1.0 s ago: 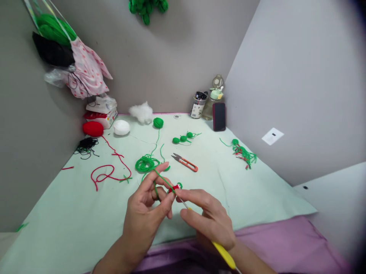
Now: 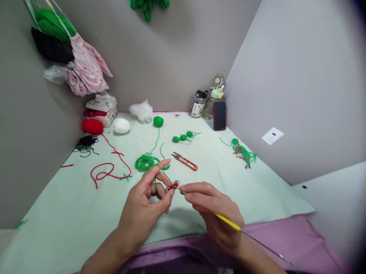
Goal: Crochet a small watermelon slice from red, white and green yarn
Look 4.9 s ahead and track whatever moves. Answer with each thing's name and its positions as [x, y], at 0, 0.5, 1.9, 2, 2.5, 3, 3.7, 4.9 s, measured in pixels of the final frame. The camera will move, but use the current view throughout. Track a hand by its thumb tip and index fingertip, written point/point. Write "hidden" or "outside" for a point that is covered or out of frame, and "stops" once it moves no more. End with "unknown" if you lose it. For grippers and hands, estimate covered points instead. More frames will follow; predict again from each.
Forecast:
yellow-handled crochet hook: [228, 221] [227, 205] [219, 186] [219, 188] [220, 190] [213, 190] [209, 184] [216, 194]
crocheted watermelon slice: [173, 187] [173, 187] [178, 192] [179, 193] [181, 193] [184, 195] [185, 194] [181, 192]
green yarn strand: [164, 174] [165, 174] [168, 178] [170, 179] [172, 180] [170, 176] [160, 181] hidden
left hand: [175, 187]/[171, 161] [177, 187]/[172, 162] [180, 190]/[178, 169] [181, 190]/[179, 171] [183, 189]/[182, 174] [183, 190]/[170, 160] [149, 165]/[151, 158] [184, 194]/[195, 195]
right hand: [194, 204]/[183, 199] [198, 198]/[187, 194] [204, 185]/[196, 188] [202, 187]/[194, 187] [198, 186]/[190, 185] [192, 188]/[185, 187] [190, 186]/[189, 185] [189, 187]/[183, 187]

